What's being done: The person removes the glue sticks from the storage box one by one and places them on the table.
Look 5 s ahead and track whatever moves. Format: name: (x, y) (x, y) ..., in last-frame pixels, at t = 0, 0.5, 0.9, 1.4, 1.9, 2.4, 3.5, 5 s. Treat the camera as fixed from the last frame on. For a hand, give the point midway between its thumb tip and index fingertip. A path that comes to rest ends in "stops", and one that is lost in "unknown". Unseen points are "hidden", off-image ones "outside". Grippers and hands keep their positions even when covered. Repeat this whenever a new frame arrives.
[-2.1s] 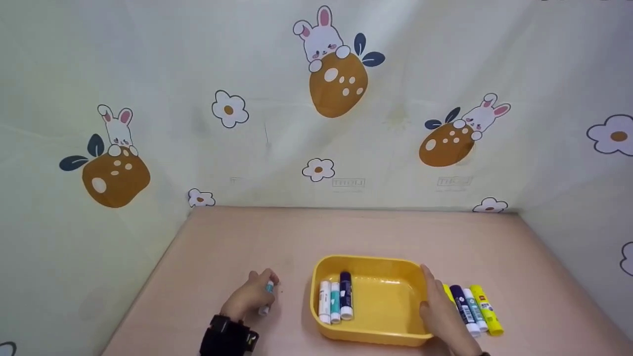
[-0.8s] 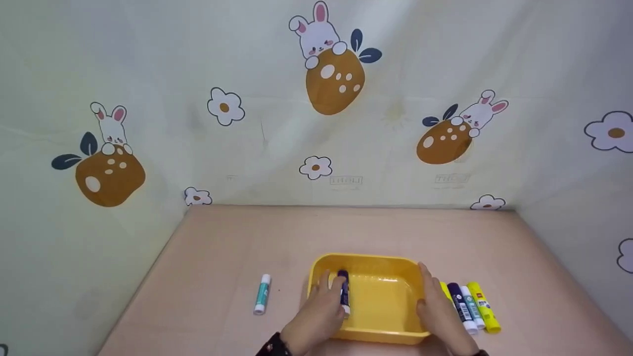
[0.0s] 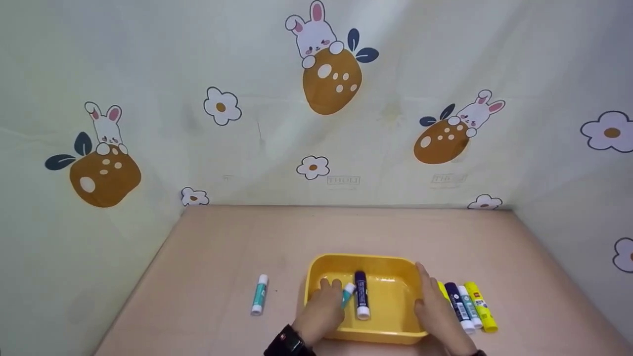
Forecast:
white glue stick: hidden hidden (338, 288) (304, 269) (288, 280) hidden (264, 301) (264, 296)
teal and white glue stick: (345, 298) (345, 298) (345, 298) (345, 298) (345, 298) (345, 298) (345, 298) (326, 280)
left hand: (335, 302) (336, 297) (340, 287) (312, 263) (292, 277) (293, 281) (269, 268) (330, 298)

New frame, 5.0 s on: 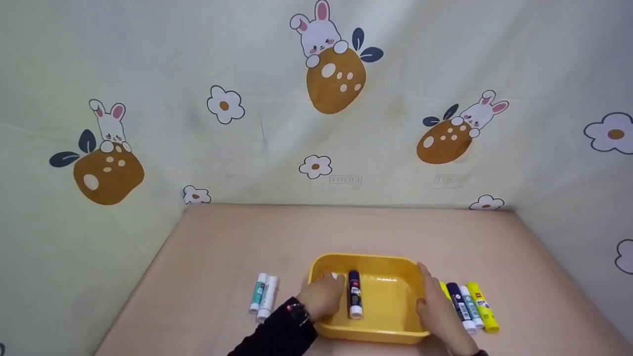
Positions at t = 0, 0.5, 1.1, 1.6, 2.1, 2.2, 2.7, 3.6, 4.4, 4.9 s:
teal and white glue stick: (332, 279) (335, 280) (336, 276) (305, 262) (296, 280) (296, 283) hidden hidden (281, 290) (281, 290)
left hand: (332, 297) (335, 297) (341, 281) (309, 265) (302, 280) (301, 285) (296, 289) (285, 288) (344, 278) (359, 288)

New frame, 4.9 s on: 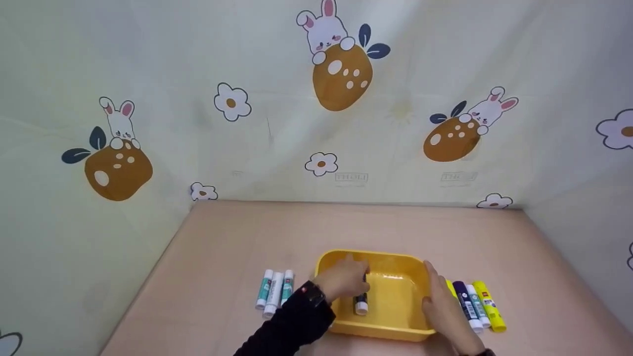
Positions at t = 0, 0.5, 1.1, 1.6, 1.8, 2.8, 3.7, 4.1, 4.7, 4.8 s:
dark navy glue stick: (361, 294) (361, 289) (363, 286) (355, 279) (349, 272) (301, 287) (296, 279) stops
left hand: (364, 285) (359, 308) (355, 306) (353, 300) (349, 293) (309, 298) (301, 292) (308, 278) stops

